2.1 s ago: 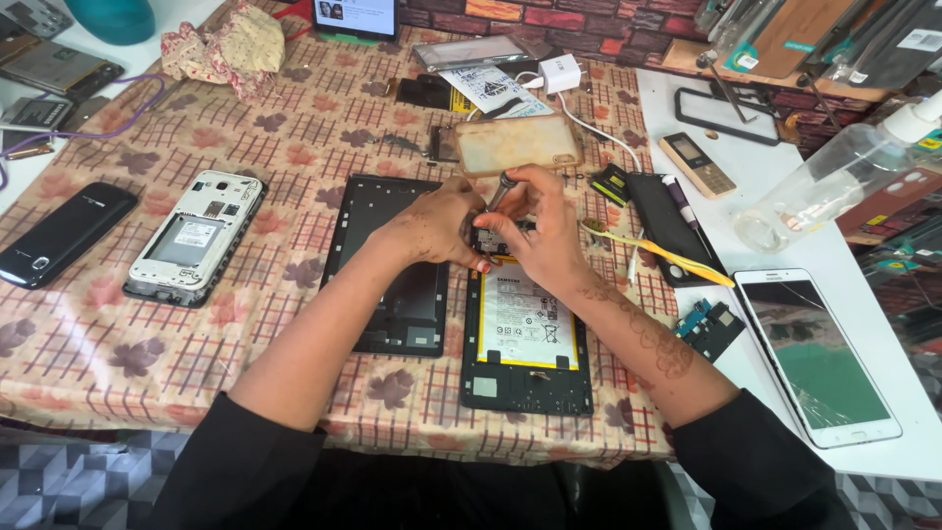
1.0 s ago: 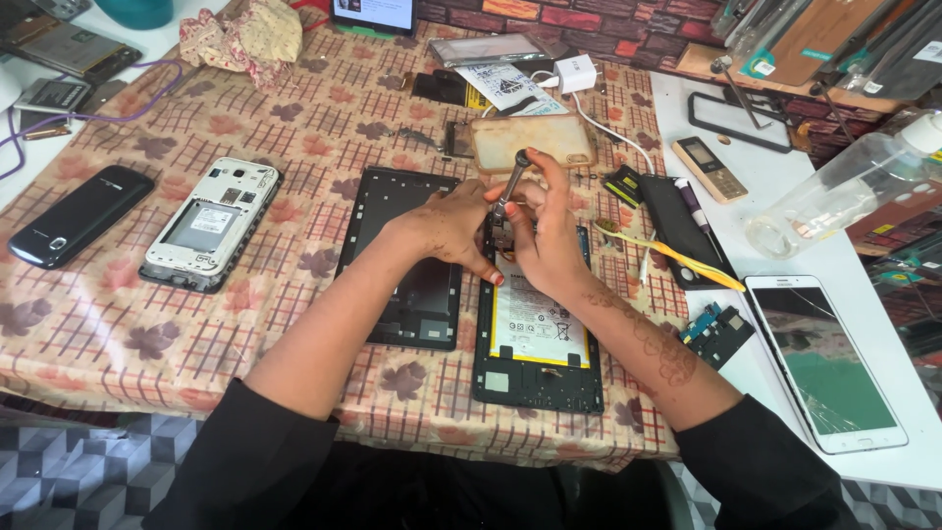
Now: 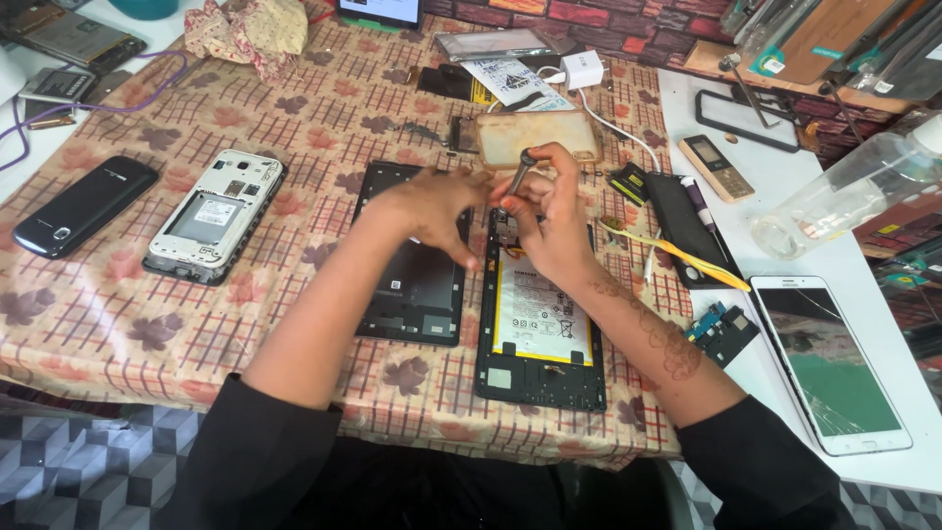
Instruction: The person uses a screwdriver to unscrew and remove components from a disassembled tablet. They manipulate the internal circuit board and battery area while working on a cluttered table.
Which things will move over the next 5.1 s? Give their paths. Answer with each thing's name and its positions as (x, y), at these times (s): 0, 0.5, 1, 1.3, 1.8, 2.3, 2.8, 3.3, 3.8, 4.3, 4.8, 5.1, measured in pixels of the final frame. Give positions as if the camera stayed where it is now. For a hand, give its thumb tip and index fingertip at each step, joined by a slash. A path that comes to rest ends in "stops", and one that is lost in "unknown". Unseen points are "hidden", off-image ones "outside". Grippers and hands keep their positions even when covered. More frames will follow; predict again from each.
silver precision screwdriver: (514, 185) (505, 179) (508, 179) (522, 177) (524, 175) (521, 182) (519, 186) (506, 204) (498, 213) stops
left hand: (469, 270)/(484, 197) (429, 196)/(435, 187) (438, 208)/(435, 190) (439, 204)/(429, 190) (448, 203)/(448, 192) (448, 213)/(450, 196) (445, 220)/(453, 197) (435, 204)/(446, 174) (445, 211)/(445, 180) stops
right hand: (505, 197)/(529, 147) (487, 201)/(520, 142) (506, 182)/(523, 146) (511, 182)/(549, 143) (525, 180)/(551, 146) (507, 189)/(548, 154) (503, 198)/(548, 150) (500, 207)/(519, 182) (496, 214)/(517, 196) stops

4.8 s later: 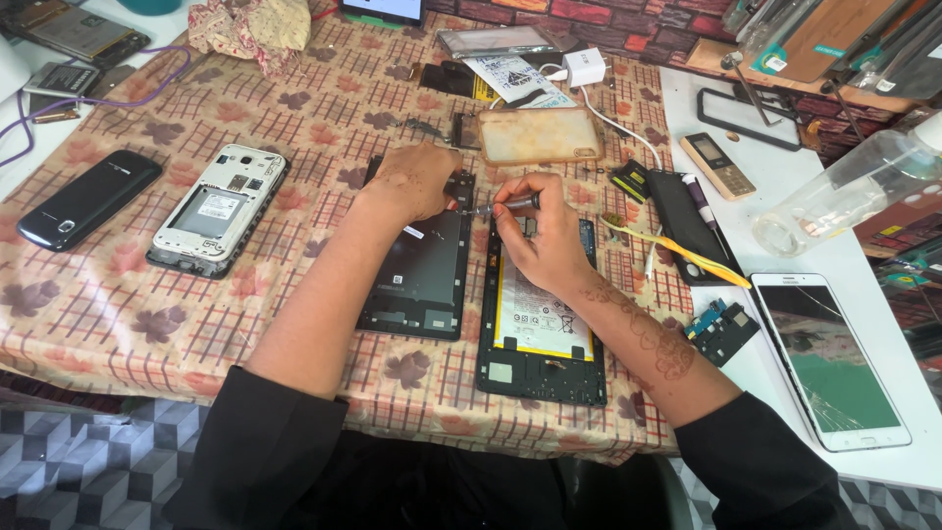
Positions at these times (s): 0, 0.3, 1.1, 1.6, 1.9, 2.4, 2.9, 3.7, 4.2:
silver precision screwdriver: (502, 206) (501, 205) (561, 167) (570, 163) (574, 156) (542, 177) stops
left hand: (450, 207)/(454, 172) (450, 207)/(455, 172) (450, 208)/(451, 175) (471, 206)/(494, 184) (477, 202)/(486, 198) (490, 219)/(494, 201) (492, 220)/(495, 203) (497, 234)/(501, 201) (499, 226)/(496, 202)
right hand: (501, 208)/(519, 190) (499, 208)/(517, 190) (571, 159)/(606, 148) (571, 165)/(593, 150) (562, 176)/(611, 126) (533, 189)/(575, 123) (529, 189)/(569, 131) (534, 192)/(565, 142) (534, 194)/(563, 144)

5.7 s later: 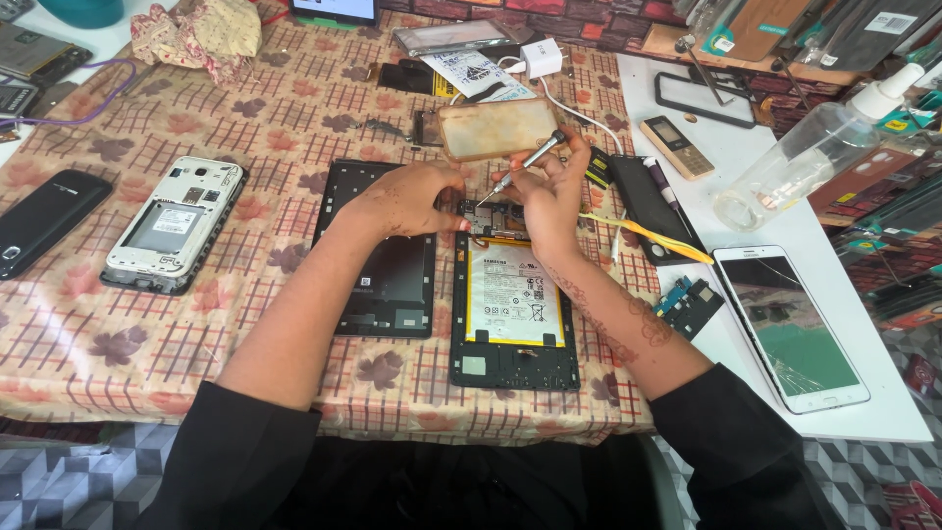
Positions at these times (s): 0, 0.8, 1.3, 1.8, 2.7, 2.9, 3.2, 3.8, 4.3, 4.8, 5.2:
silver precision screwdriver: (523, 166) (513, 169) (499, 170) (495, 172) (497, 172) (497, 173) (497, 173) (504, 172) (496, 175) stops
right hand: (518, 170)/(558, 127) (500, 170)/(546, 118) (485, 183)/(519, 126) (482, 186)/(514, 129) (482, 184)/(517, 127) (482, 185)/(516, 128) (481, 186)/(515, 128) (488, 181)/(527, 126) (481, 187)/(517, 130) stops

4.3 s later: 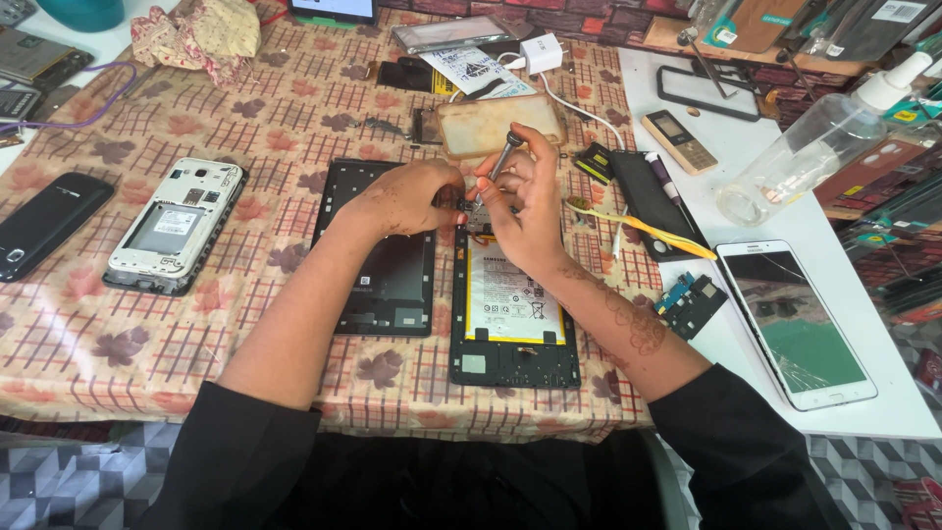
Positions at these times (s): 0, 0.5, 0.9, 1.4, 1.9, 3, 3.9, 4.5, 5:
silver precision screwdriver: (495, 172) (495, 172) (493, 172) (489, 173) (490, 174) (469, 184) (477, 178) (479, 175) (472, 179)
right hand: (480, 184)/(515, 126) (480, 183)/(515, 126) (478, 183)/(512, 125) (475, 188)/(507, 130) (476, 188)/(508, 130) (456, 213)/(473, 144) (467, 200)/(493, 137) (472, 195)/(498, 135) (469, 190)/(487, 141)

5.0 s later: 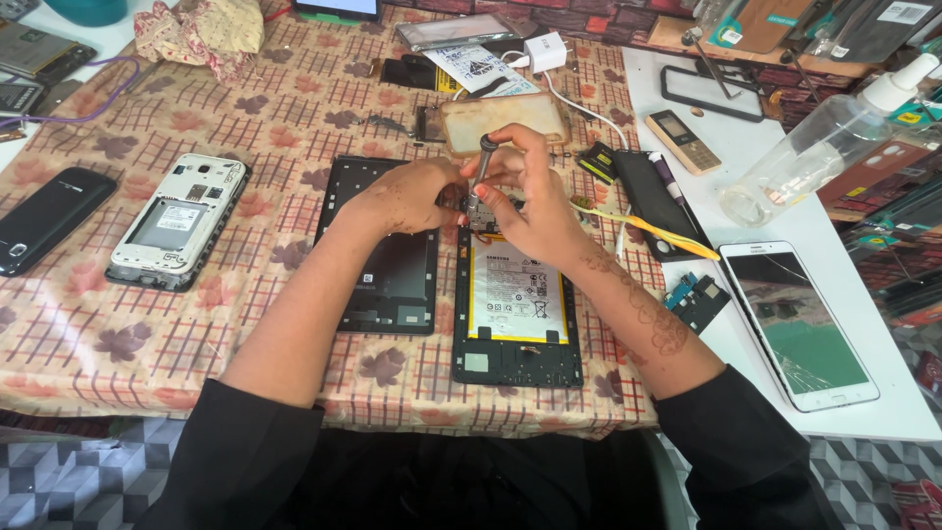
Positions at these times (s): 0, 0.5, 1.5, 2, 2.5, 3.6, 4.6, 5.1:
silver precision screwdriver: (478, 177) (479, 178) (480, 181) (480, 182) (479, 181) (482, 173) (480, 182) (499, 170)
left hand: (460, 226)/(460, 192) (459, 225)/(459, 193) (460, 225)/(459, 194) (457, 223)/(459, 193) (458, 223)/(460, 192) (461, 229)/(456, 191) (410, 200)/(406, 184) (404, 189)/(401, 178)
right hand: (475, 188)/(494, 138) (474, 190)/(493, 137) (471, 194)/(501, 143) (468, 199)/(499, 143) (462, 207)/(498, 144) (473, 194)/(495, 131) (463, 210)/(498, 142) (470, 188)/(523, 131)

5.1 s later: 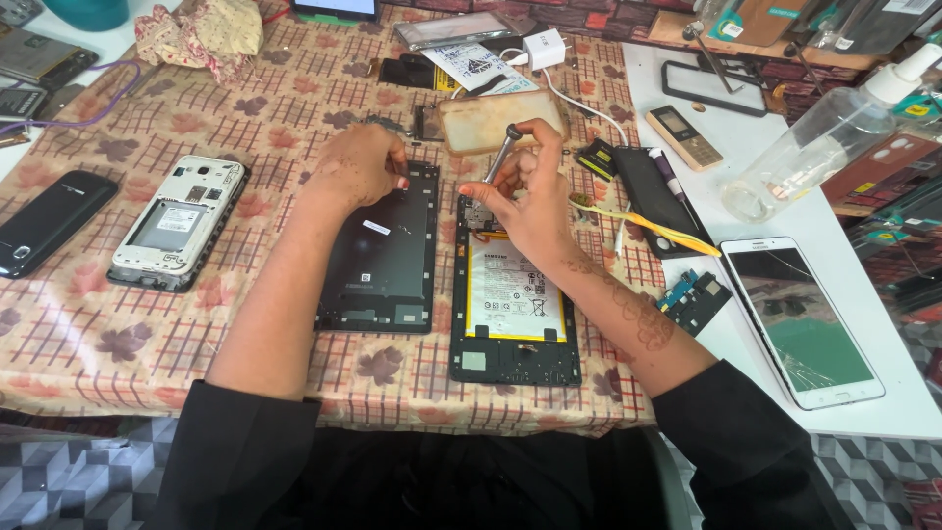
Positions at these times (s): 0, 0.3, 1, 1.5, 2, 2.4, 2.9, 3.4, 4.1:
silver precision screwdriver: (495, 168) (497, 164) (468, 180) (486, 167) (482, 170) (480, 172) (490, 166) (494, 162) (477, 179)
left hand: (402, 188)/(399, 177) (402, 191)/(400, 183) (390, 188)/(403, 190) (396, 190)/(406, 192) (409, 206)/(407, 192) (410, 202)/(402, 188) (419, 187)/(414, 177) (421, 207)/(427, 187) (411, 165)/(418, 160)
right hand: (466, 185)/(519, 128) (481, 168)/(521, 125) (455, 202)/(480, 152) (472, 180)/(506, 125) (470, 183)/(503, 128) (468, 185)/(498, 130) (476, 181)/(510, 130) (479, 173)/(518, 124) (474, 179)/(494, 171)

